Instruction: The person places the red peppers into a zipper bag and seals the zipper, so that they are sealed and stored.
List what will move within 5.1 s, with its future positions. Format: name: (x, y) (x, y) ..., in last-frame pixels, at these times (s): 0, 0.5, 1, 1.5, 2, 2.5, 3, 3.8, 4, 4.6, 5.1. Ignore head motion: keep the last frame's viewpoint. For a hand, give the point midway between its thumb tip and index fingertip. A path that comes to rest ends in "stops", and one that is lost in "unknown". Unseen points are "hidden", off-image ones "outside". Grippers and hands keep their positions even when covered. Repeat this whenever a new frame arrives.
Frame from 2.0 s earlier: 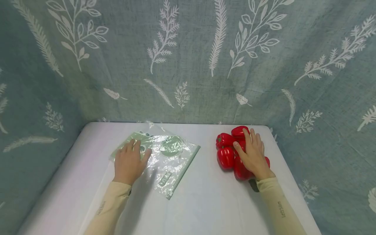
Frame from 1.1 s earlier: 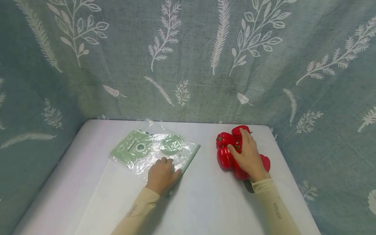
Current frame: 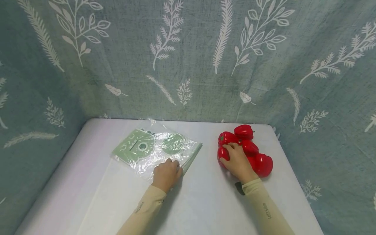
red bell pepper: (226, 155) (224, 156) (222, 155) (217, 156) (199, 157) (189, 156) (188, 160) (190, 164) (189, 164) (186, 162) (182, 161)
left hand: (174, 167) (174, 168) (174, 171) (171, 161) (173, 159) (174, 159) (173, 157) (176, 155) (176, 155) (176, 153) (178, 153)
right hand: (217, 154) (215, 156) (213, 156) (212, 152) (200, 151) (192, 151) (189, 153) (185, 157) (187, 156) (185, 158) (180, 157)

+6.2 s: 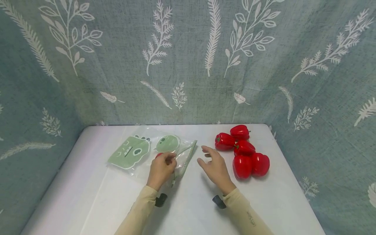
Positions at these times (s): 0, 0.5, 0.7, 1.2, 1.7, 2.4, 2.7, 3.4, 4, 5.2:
red bell pepper: (242, 166) (242, 166) (242, 164) (241, 165) (235, 165) (224, 165) (218, 165) (203, 162) (188, 163) (178, 165)
right hand: (195, 152) (226, 155) (232, 158) (233, 163) (227, 163) (218, 163) (211, 162) (203, 158) (188, 156) (179, 162)

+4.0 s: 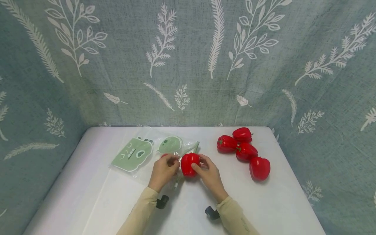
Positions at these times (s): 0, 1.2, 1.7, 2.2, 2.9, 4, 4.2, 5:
red bell pepper: hidden (160, 162) (152, 162) stops
red bell pepper: (190, 165) (180, 167) (171, 166) (167, 163) stops
right hand: (191, 158) (181, 164) (178, 165) (182, 165) (202, 159) (250, 155) (253, 159) (252, 166)

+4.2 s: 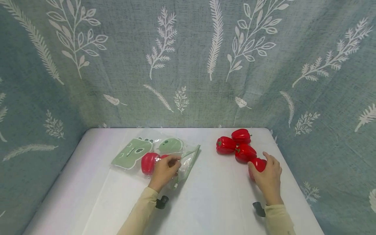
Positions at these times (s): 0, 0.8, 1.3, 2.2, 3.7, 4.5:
red bell pepper: (258, 169) (256, 170) (253, 171) (239, 168) (193, 168) (185, 166)
right hand: (252, 160) (251, 167) (248, 167) (234, 164) (190, 163) (188, 159)

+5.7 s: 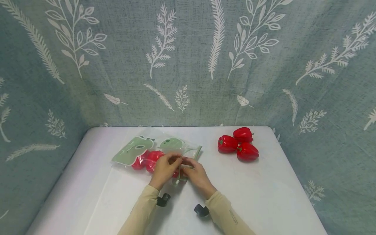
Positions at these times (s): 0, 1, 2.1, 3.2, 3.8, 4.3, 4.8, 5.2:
red bell pepper: (247, 151) (247, 151) (247, 151) (248, 153) (247, 153) (247, 156) (244, 159) (240, 162)
right hand: (178, 163) (186, 162) (219, 145) (244, 147) (242, 150) (242, 153) (242, 153) (239, 154)

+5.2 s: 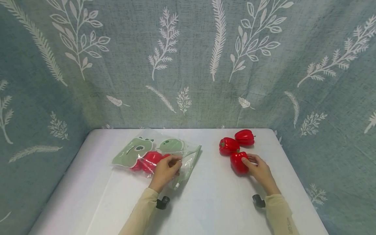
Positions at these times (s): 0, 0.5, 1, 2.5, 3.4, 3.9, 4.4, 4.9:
red bell pepper: (240, 163) (231, 162) (218, 162) (191, 167) (190, 168) (187, 169) (183, 169) (177, 169)
right hand: (239, 156) (231, 156) (219, 156) (191, 160) (191, 164) (188, 165) (184, 166) (180, 168)

